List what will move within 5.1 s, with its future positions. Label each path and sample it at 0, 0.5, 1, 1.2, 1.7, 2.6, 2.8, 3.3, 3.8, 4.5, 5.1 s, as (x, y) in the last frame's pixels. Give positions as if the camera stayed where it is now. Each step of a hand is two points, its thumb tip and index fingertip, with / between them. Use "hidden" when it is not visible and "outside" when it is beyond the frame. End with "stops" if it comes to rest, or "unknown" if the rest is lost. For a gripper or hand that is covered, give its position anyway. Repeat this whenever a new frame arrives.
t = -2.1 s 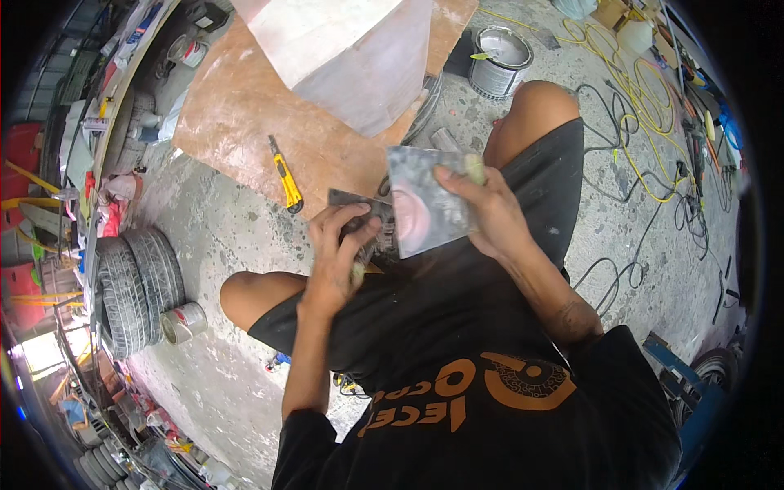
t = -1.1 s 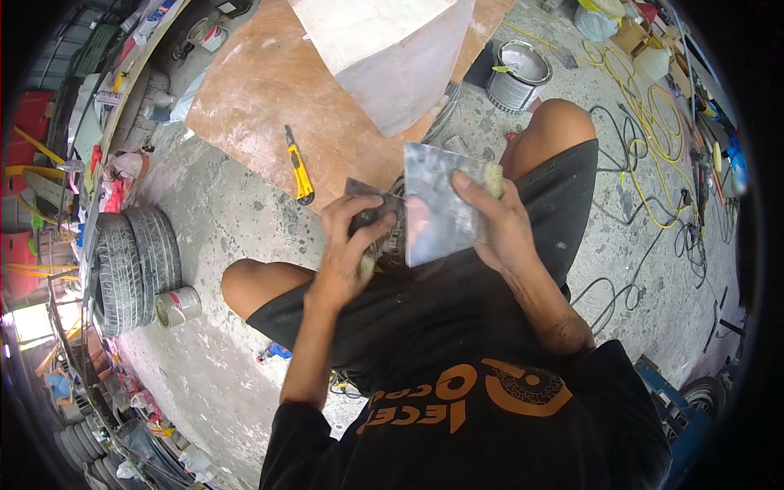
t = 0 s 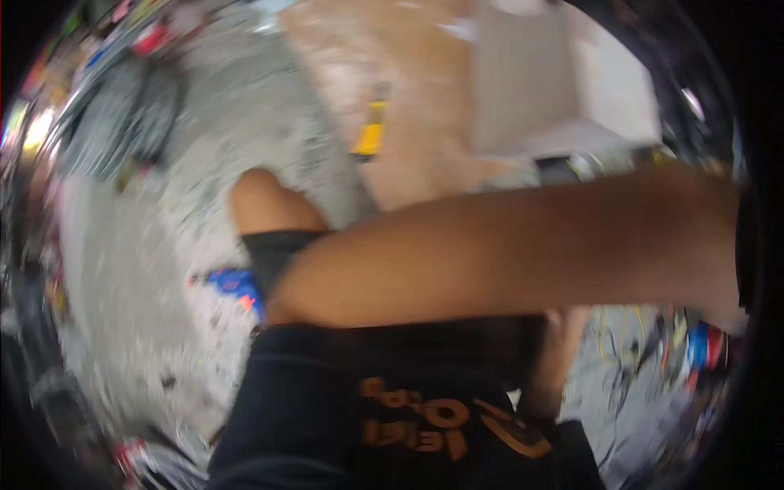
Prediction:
dark metal putty scraper: hidden (495, 241) (457, 225) (500, 231) (468, 203) (435, 211) (478, 242) (461, 204) (483, 211) (506, 230) (500, 230)
shiny metal scraper with pink filler: hidden (543, 230) (559, 244) (545, 238) (551, 241) (531, 244) (533, 237) (545, 238) (550, 240) (541, 237) (545, 235)
left hand: (586, 248)/(649, 232) (482, 271)/(516, 252) (437, 246)/(481, 227) (468, 258)/(507, 239) (450, 235)/(496, 214) (412, 238)/(452, 215) (441, 264)/(481, 248) (438, 230)/(474, 214) (466, 246)/(500, 230) (470, 253)/(499, 241) (461, 249)/(503, 242)
right hand: (581, 266)/(579, 252) (563, 219)/(553, 211) (576, 226)/(562, 213) (562, 227)/(551, 221) (572, 228)/(559, 219) (553, 237)/(532, 247) (554, 230)/(536, 243) (567, 230)/(548, 229) (572, 232)/(553, 229) (564, 233)/(550, 232) (561, 229)/(548, 232)

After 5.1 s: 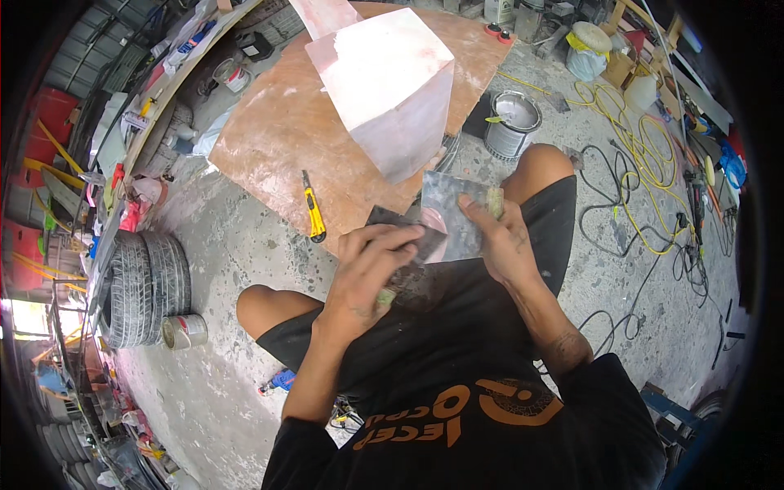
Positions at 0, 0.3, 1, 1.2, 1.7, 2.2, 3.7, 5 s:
dark metal putty scraper: (404, 245) (386, 261) (395, 246) (361, 264) (373, 43) (404, 56) (376, 126) (428, 171)
shiny metal scraper with pink filler: (457, 216) (466, 207) (448, 214) (532, 158) (477, 45) (483, 39) (487, 46) (504, 164)
left hand: (387, 277)/(406, 254) (389, 280)/(402, 265) (374, 284)/(394, 257) (336, 290)/(364, 263) (312, 78)/(373, 22) (341, 71)/(400, 39) (351, 174)/(376, 133) (395, 233)/(421, 184)
right hand: (466, 201)/(460, 211) (483, 189)/(471, 183) (463, 196)/(460, 211) (541, 140)/(530, 132) (501, 51)/(486, 38) (496, 44)/(476, 41) (503, 53)/(477, 57) (530, 162)/(510, 135)

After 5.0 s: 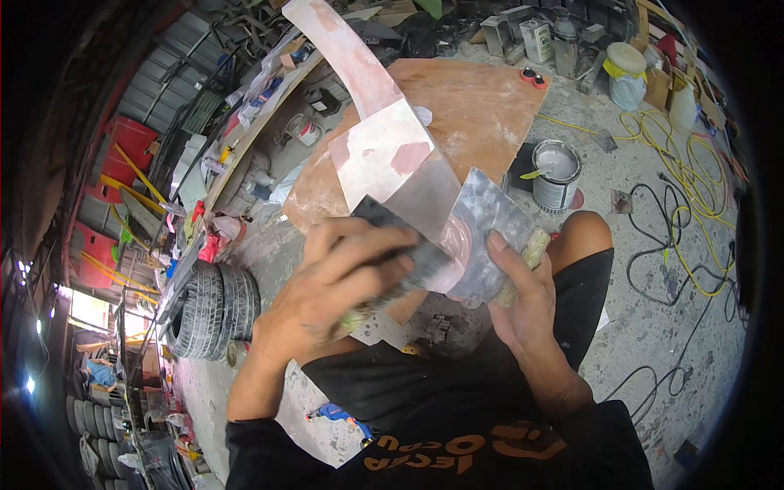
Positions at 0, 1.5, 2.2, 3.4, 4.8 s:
dark metal putty scraper: (402, 255) (391, 207) (437, 275) (402, 311) (362, 295)
shiny metal scraper with pink filler: (485, 239) (486, 190) (493, 231) (448, 292) (448, 282)
left hand: (378, 300)/(389, 266) (386, 249)/(402, 193) (435, 306)/(446, 288) (397, 351)/(417, 318) (360, 322)/(369, 296)
right hand: (506, 237)/(497, 209) (499, 188)/(467, 153) (505, 240)/(495, 212) (449, 285)/(454, 287) (449, 265)/(457, 267)

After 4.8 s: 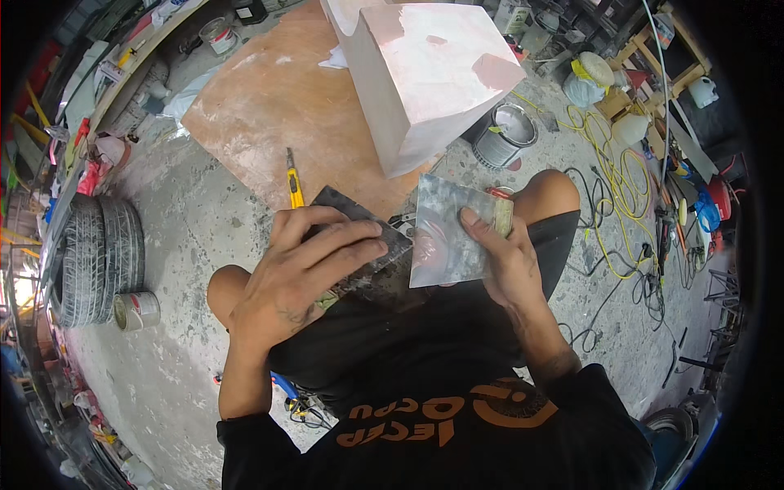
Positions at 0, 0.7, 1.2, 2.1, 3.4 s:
dark metal putty scraper: (358, 243) (410, 83) (421, 102) (437, 227) (360, 276)
shiny metal scraper with pink filler: (456, 232) (499, 152) (478, 153) (507, 189) (458, 242)
left hand: (349, 281)/(375, 245) (326, 129)/(414, 66) (397, 162)/(428, 85) (439, 280)/(457, 218) (353, 298)/(362, 265)
right hand: (470, 213)/(460, 214) (519, 152)/(495, 124) (495, 154)/(476, 128) (531, 186)/(515, 155) (478, 227)/(463, 215)

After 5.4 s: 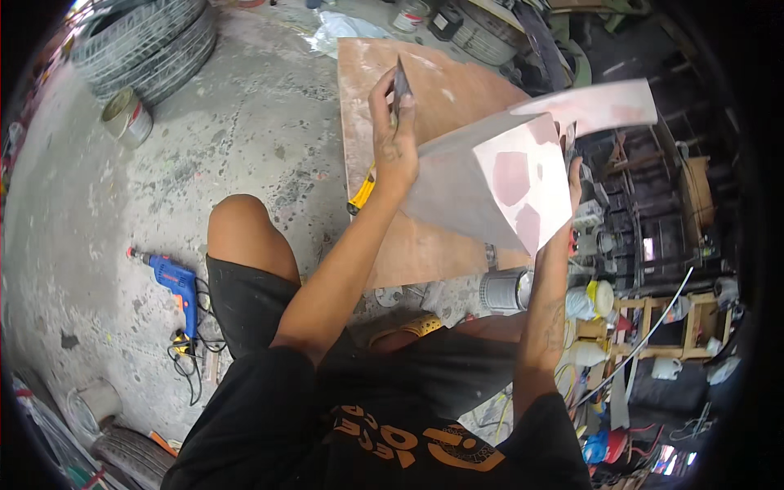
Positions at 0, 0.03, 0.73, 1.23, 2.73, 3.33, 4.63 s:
dark metal putty scraper: (399, 88) (393, 82) (378, 105) (367, 103) (383, 258) (360, 316) (344, 145)
shiny metal scraper with pink filler: (570, 145) (566, 144) (560, 113) (563, 143) (501, 239) (492, 244) (562, 82)
white and pink car body part: (508, 171) (504, 171) (504, 159) (487, 177) (440, 153) stops
left hand: (407, 98)/(384, 74) (407, 90)/(384, 66) (389, 109)/(368, 94) (373, 108)/(364, 92) (337, 272)/(434, 240) (347, 340)/(409, 323) (338, 187)/(341, 116)
right hand: (580, 152)/(550, 126) (578, 153)/(550, 127) (574, 121)/(538, 100) (577, 158)/(549, 128) (545, 217)/(511, 216) (539, 224)/(502, 197) (576, 82)/(559, 67)

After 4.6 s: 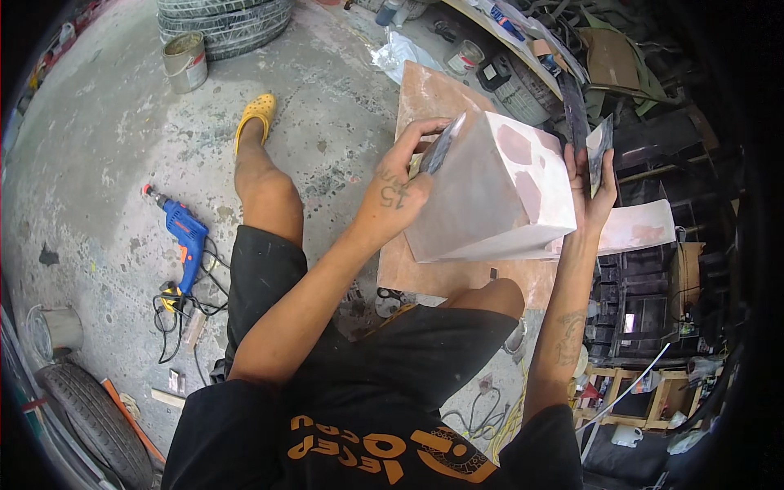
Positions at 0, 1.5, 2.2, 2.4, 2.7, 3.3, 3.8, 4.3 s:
dark metal putty scraper: (441, 147) (493, 184) (454, 150) (463, 144) (478, 154) (460, 187) (465, 148) (488, 197)
left hand: (423, 178)/(447, 124) (476, 220)/(491, 158) (439, 180)/(458, 124) (449, 172)/(468, 119) (460, 181)/(478, 129) (441, 211)/(462, 154) (448, 178)/(468, 124) (467, 219)/(483, 176)

